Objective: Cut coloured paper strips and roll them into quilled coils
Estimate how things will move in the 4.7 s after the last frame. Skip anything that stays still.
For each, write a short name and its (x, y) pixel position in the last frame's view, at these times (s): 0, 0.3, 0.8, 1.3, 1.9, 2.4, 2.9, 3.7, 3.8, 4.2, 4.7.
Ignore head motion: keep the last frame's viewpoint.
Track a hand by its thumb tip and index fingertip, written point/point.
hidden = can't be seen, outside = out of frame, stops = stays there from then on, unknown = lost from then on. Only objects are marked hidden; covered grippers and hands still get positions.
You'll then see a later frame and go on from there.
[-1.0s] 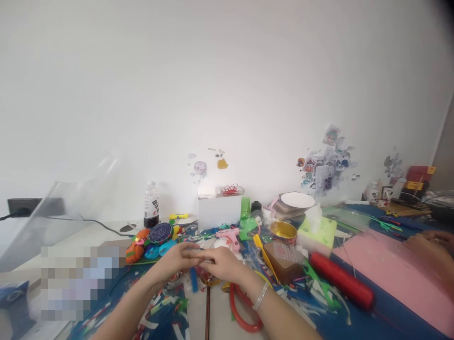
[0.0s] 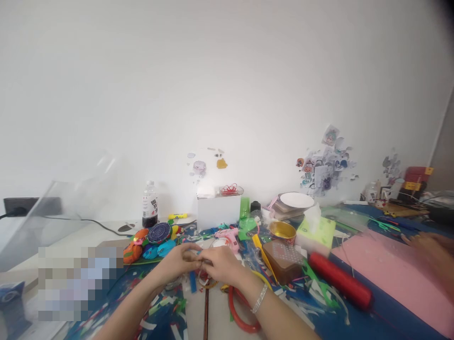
gold foil tape roll: (204, 276) (205, 274) (205, 273) (206, 271) (209, 269) (207, 272) (209, 277) (210, 252) (214, 247) (216, 245) (219, 241)
left hand: (205, 263)/(203, 252) (207, 258)/(205, 251) (204, 256)/(202, 261) (202, 249)/(198, 260) (206, 260)/(204, 267) (203, 263)/(200, 273) (203, 263)/(200, 272) (201, 244)/(205, 253) (202, 246)/(206, 255) (208, 259)/(204, 275) (209, 248)/(212, 252)
right hand: (202, 264)/(195, 263) (203, 260)/(199, 261) (205, 264)/(192, 253) (205, 260)/(201, 257) (200, 265)/(200, 262) (198, 266)/(196, 265) (201, 271)/(194, 264) (201, 258)/(195, 243) (201, 255)/(195, 246) (203, 256)/(198, 260) (208, 244)/(203, 249)

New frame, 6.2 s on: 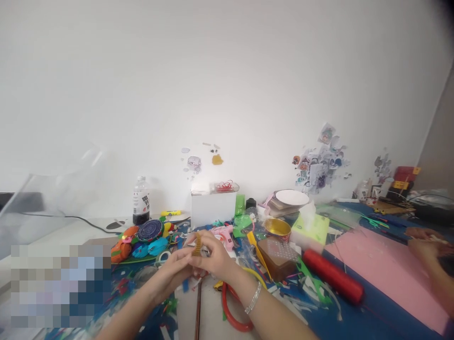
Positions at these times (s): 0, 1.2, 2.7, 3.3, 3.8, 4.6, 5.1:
left hand: (195, 254)/(198, 266) (194, 262)/(198, 270) (194, 253)/(199, 255) (196, 256)/(199, 259) (196, 256)/(200, 259) (197, 256)/(197, 266) (195, 261)/(194, 275)
right hand: (188, 260)/(187, 251) (192, 262)/(192, 261) (188, 258)/(189, 249) (187, 265)/(186, 254) (189, 263)/(189, 248) (190, 256)/(191, 256) (188, 261)/(190, 263)

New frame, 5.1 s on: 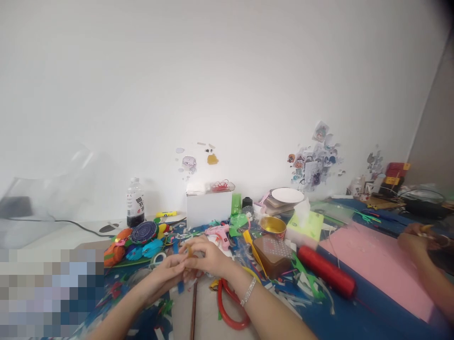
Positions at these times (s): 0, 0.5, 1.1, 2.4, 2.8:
left hand: (188, 262)/(188, 277) (191, 255)/(198, 258) (188, 258)/(191, 265) (198, 259)/(196, 268) (201, 260)/(199, 265)
right hand: (182, 263)/(184, 265) (185, 257)/(189, 255) (184, 253)/(182, 253) (186, 251)/(186, 257) (201, 236)/(199, 245)

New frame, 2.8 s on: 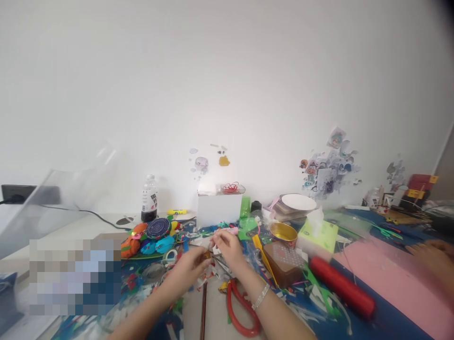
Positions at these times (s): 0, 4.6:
left hand: (213, 260)/(211, 265) (186, 255)/(183, 265)

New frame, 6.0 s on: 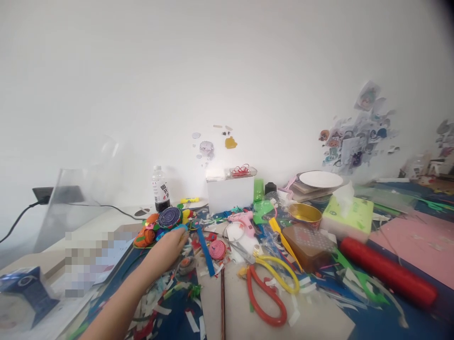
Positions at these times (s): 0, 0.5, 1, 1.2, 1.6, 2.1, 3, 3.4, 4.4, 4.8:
green patterned washi tape roll: hidden hidden (187, 233) (189, 228) (210, 229) (211, 228) (215, 222) (221, 221) (217, 233) (213, 233)
left hand: (190, 233)/(186, 243) (195, 239)/(191, 248) (189, 221)/(188, 234) (185, 218)/(187, 226) (196, 220)/(203, 225) (205, 226)/(210, 223) (194, 221)/(205, 222) (197, 229)/(198, 225) (211, 240)/(218, 237) (209, 237)/(214, 237)

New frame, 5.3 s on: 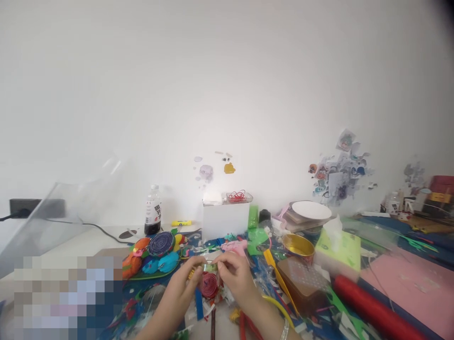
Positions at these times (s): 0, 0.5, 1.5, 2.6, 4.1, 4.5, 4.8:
green patterned washi tape roll: (210, 267) (209, 267) (203, 273) (202, 274) (198, 282) stops
left hand: (203, 265)/(210, 264) (203, 263)/(208, 265) (200, 260)/(200, 274) (201, 261)/(198, 278) stops
right hand: (218, 262)/(211, 268) (217, 262)/(212, 274) (212, 266)/(213, 273) (210, 266)/(212, 270) (210, 272)/(205, 277) (205, 274)/(205, 288) (201, 281)/(200, 289)

